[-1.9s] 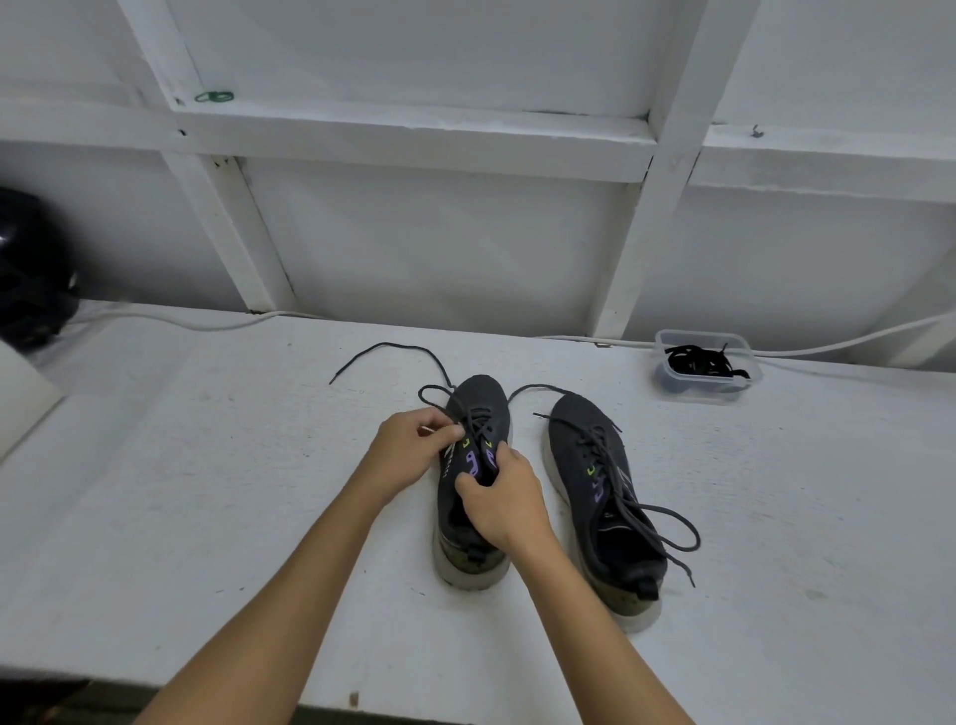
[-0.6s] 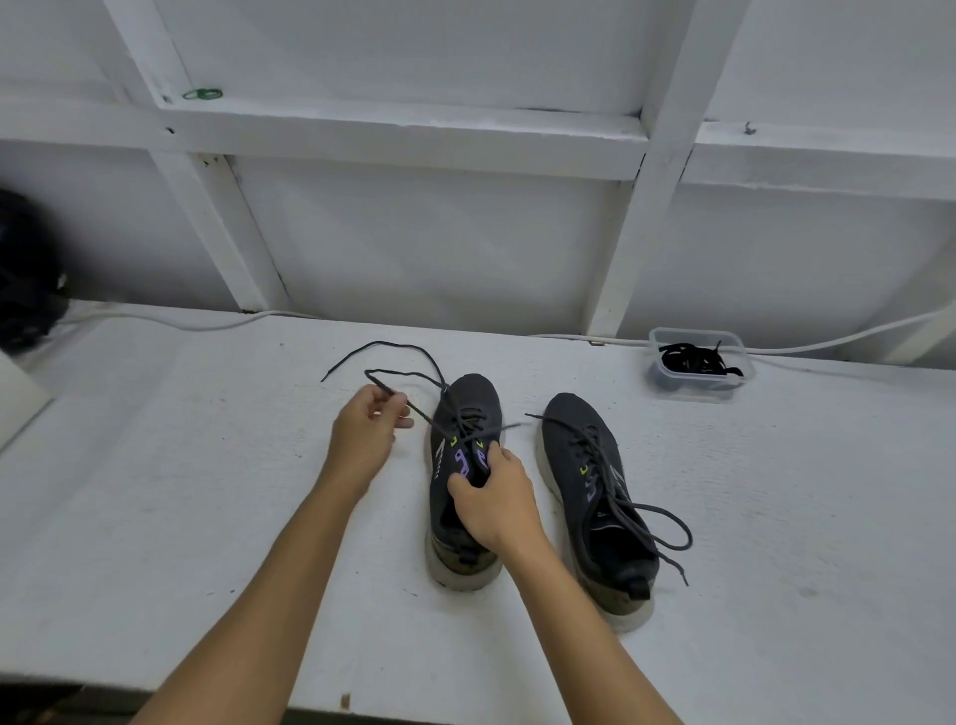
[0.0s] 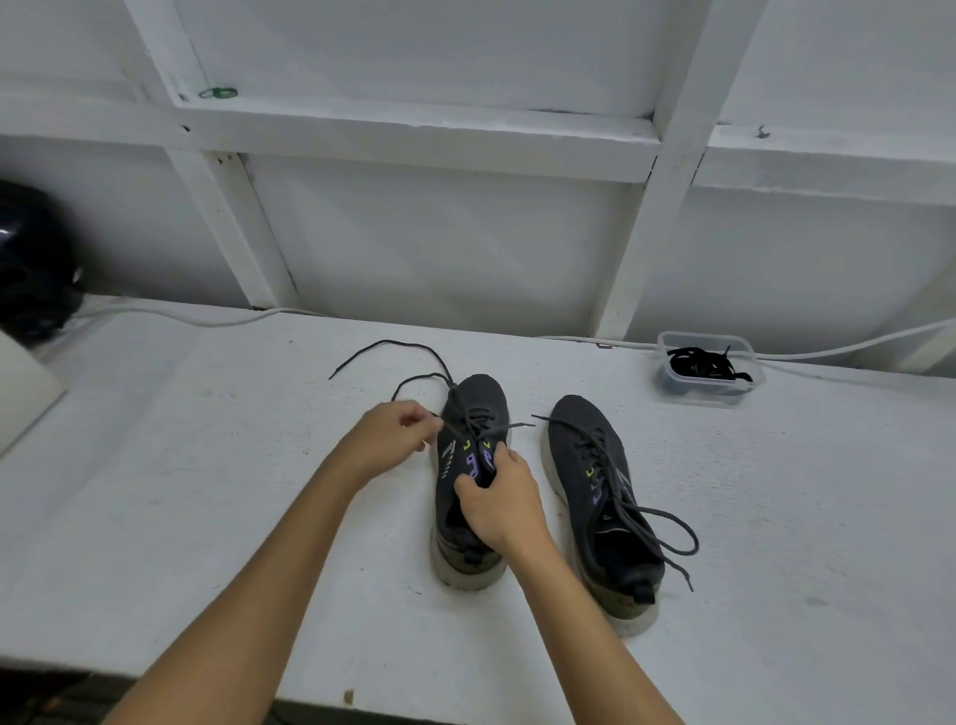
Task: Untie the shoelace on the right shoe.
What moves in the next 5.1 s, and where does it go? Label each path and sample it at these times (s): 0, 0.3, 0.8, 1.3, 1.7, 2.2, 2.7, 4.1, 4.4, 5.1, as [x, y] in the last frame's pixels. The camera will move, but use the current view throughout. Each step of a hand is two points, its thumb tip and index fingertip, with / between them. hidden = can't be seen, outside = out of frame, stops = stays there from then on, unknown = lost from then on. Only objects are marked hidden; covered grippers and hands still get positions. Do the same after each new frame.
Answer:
dark gray shoelace: [432, 390] [433, 390] [437, 389] [425, 384] [437, 389] [438, 386] [439, 385] [446, 383] [450, 382] [456, 394]
left hand: [439, 418]/[438, 428] [452, 420]/[449, 430] [472, 429]/[474, 438] [422, 411]/[428, 430] [461, 448]/[459, 430] [457, 450]/[458, 430] [527, 475]/[460, 421] [504, 476]/[459, 424] stops
right hand: [463, 473]/[477, 462] [464, 472]/[480, 459] [463, 470]/[487, 447] [464, 475]/[475, 469] [511, 444]/[495, 462] [488, 435]/[483, 439] [503, 417]/[502, 437] [494, 418]/[497, 431] [502, 409]/[504, 427] [514, 388]/[513, 405]

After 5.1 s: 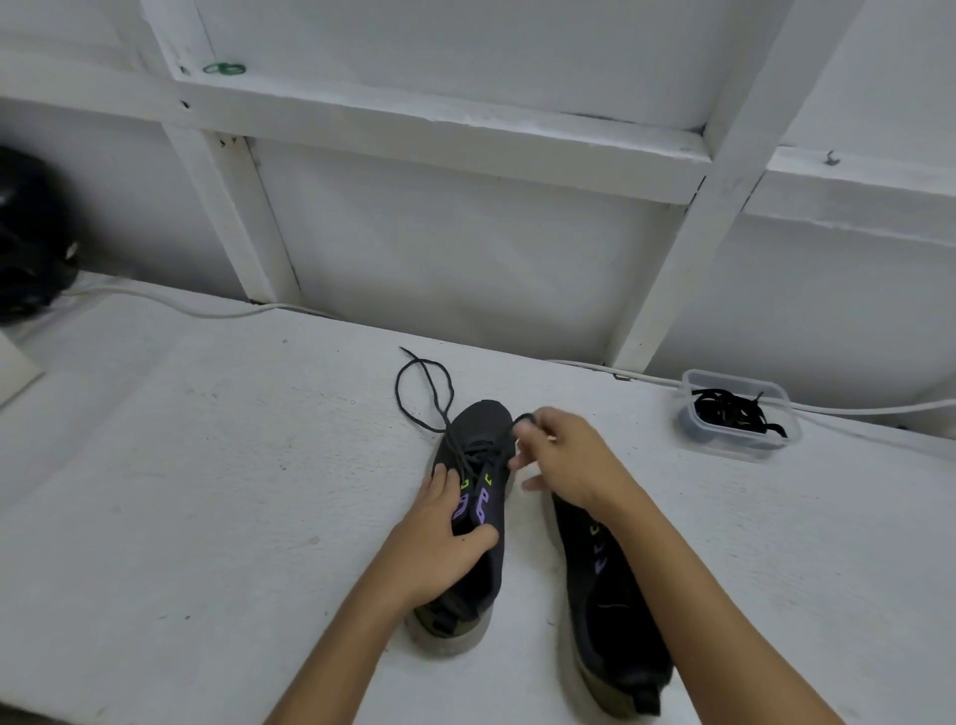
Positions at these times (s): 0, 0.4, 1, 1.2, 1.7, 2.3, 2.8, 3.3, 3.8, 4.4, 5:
dark gray shoelace: [451, 423] [445, 429] [459, 443] [455, 443] [457, 446] [473, 446] [465, 448] [477, 447] [478, 437] [471, 437] [462, 429]
left hand: [492, 525]/[453, 455] [493, 523]/[467, 451] [496, 525]/[482, 447] [496, 524]/[482, 444] [494, 525]/[488, 461] [495, 525]/[476, 446] [495, 525]/[482, 448] [492, 524]/[453, 457] [434, 492]/[446, 475] [460, 471]/[460, 463] [444, 436]/[447, 449]
right hand: [516, 423]/[514, 442] [475, 465]/[483, 479] [533, 416]/[517, 415] [510, 447]/[498, 420] [482, 475]/[482, 476] [550, 425]/[544, 417] [486, 478]/[489, 476] [544, 416]/[538, 432] [479, 496]/[506, 541] [465, 500]/[480, 502] [459, 499]/[479, 491]

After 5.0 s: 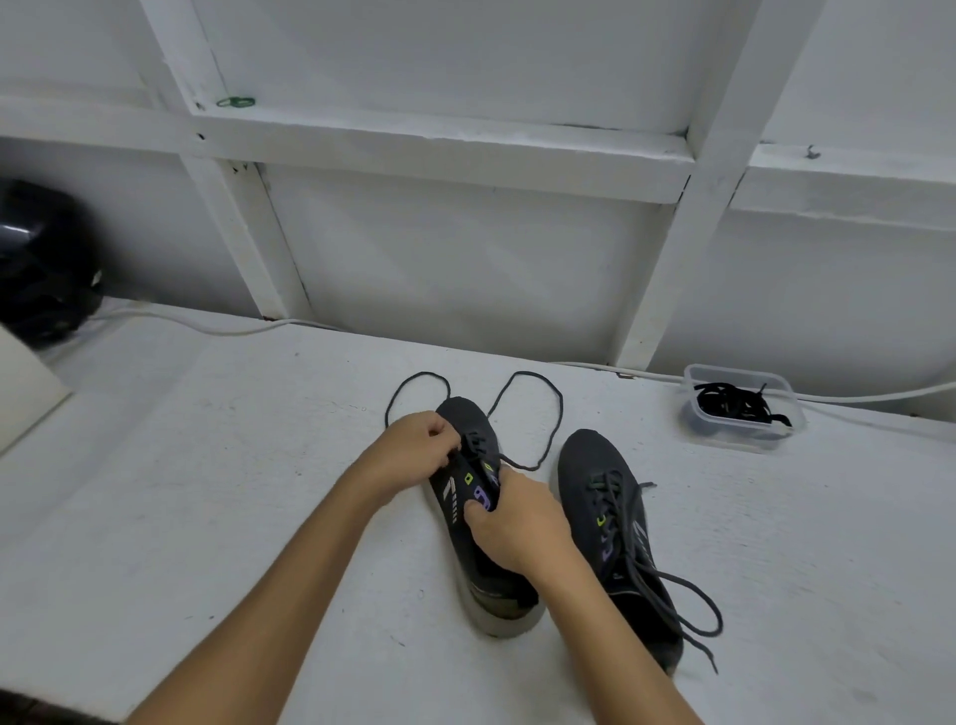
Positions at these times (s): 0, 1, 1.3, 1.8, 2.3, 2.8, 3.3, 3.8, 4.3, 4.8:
dark gray shoelace: [469, 429] [455, 417] [455, 418] [444, 413] [432, 425] [435, 421] [422, 412] [417, 421] [401, 410] [403, 421]
left hand: [451, 436]/[454, 449] [447, 444]/[441, 436] [462, 473]/[459, 468] [463, 467]/[458, 462] [466, 473]/[459, 463] [462, 470]/[456, 456] [416, 415]/[415, 418] [458, 456]/[458, 456] [407, 416]/[409, 430] [484, 473]/[467, 457]
right hand: [468, 496]/[488, 488] [467, 487]/[490, 455] [467, 487]/[487, 461] [469, 487]/[488, 469] [470, 486]/[488, 480] [470, 483]/[489, 471] [470, 484]/[489, 477] [471, 485]/[488, 479] [475, 481]/[489, 482] [516, 449]/[507, 457]

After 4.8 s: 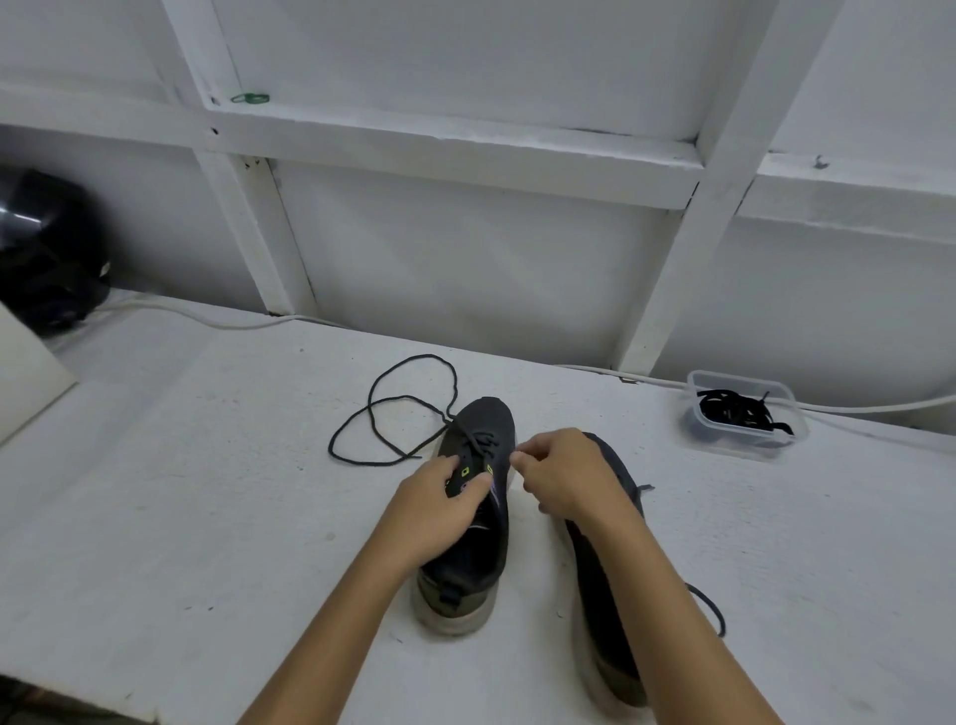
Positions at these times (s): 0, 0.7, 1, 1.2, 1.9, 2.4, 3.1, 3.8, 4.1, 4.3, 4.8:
dark gray shoelace: [406, 419] [415, 413] [412, 414] [412, 415] [414, 417] [419, 419] [439, 424] [460, 418] [444, 426] [448, 425] [466, 424]
left hand: [486, 472]/[469, 456] [507, 507]/[466, 465] [505, 503]/[463, 455] [505, 500]/[454, 444] stops
right hand: [518, 449]/[510, 457] [494, 449]/[492, 455] [491, 440]/[494, 447] [490, 451]/[494, 452] [501, 430]/[503, 434] [508, 410]/[518, 421] [491, 457]/[506, 461] [549, 375]/[547, 384] [493, 450]/[503, 461] [513, 428]/[516, 440] [491, 451]/[504, 462]

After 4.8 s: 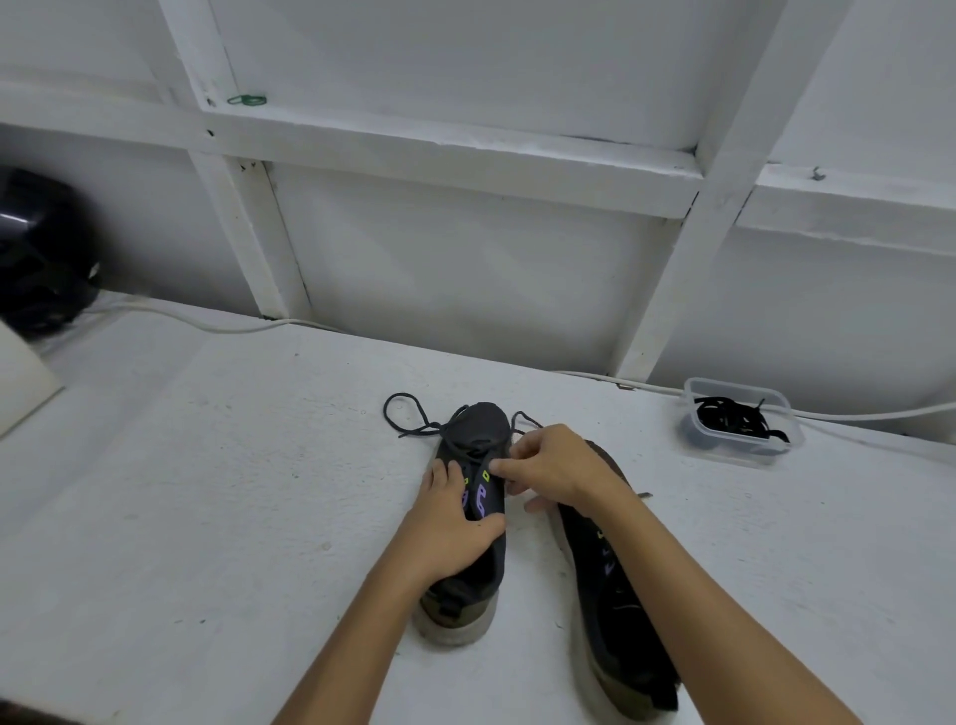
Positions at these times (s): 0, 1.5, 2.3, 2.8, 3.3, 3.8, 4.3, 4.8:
dark gray shoelace: [465, 432] [488, 425] [485, 421] [475, 424] [468, 420] [464, 419] [455, 417] [449, 415]
left hand: [502, 510]/[448, 449] [503, 511]/[448, 451] [515, 495]/[457, 451] [461, 454]/[465, 438] [454, 431]/[455, 434] [446, 423]/[449, 430] [421, 415]/[432, 413] [421, 408]/[424, 415]
right hand: [490, 459]/[503, 471] [561, 400]/[556, 407] [530, 433]/[541, 442] [430, 511]/[466, 491] [454, 510]/[489, 466] [448, 508]/[491, 457] [455, 505]/[488, 479] [458, 506]/[488, 481]

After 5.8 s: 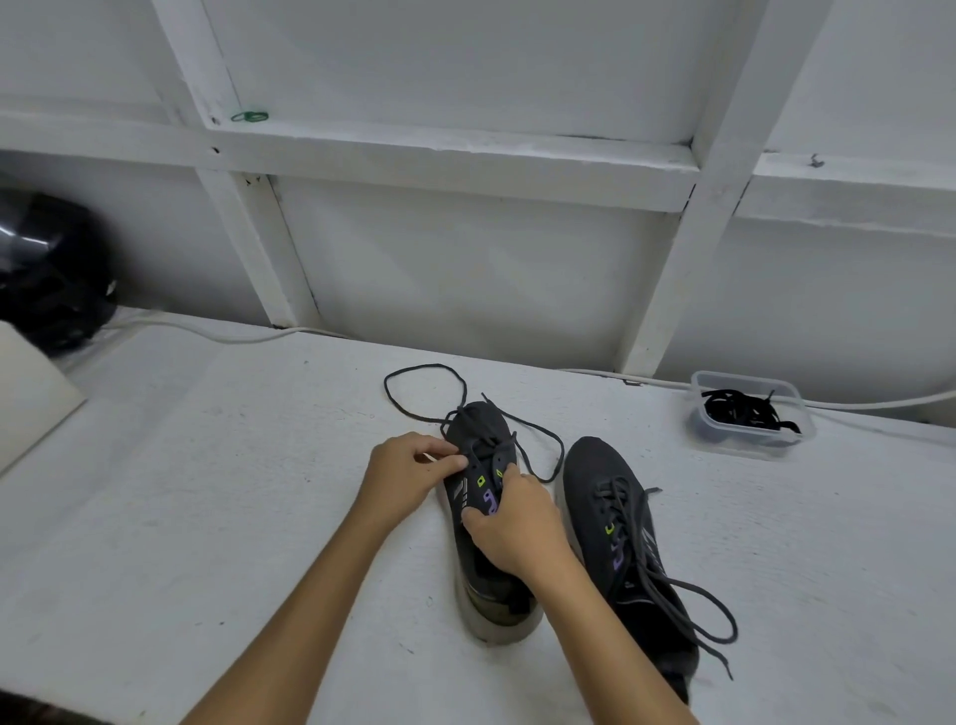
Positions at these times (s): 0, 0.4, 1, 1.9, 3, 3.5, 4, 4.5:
dark gray shoelace: [460, 417] [448, 414] [433, 412] [433, 418] [424, 410] stops
left hand: [465, 458]/[460, 452] [381, 398]/[380, 405] [400, 405]/[405, 416] [422, 429]/[364, 409] [449, 442]/[449, 448] [459, 450]/[463, 450] [456, 446]/[451, 434] [505, 482]/[478, 464]
right hand: [466, 505]/[496, 481] [467, 504]/[503, 474] [468, 505]/[496, 485] [468, 503]/[496, 483] [466, 503]/[495, 480] [466, 500]/[495, 476] [506, 445]/[490, 485] [503, 442]/[505, 426]

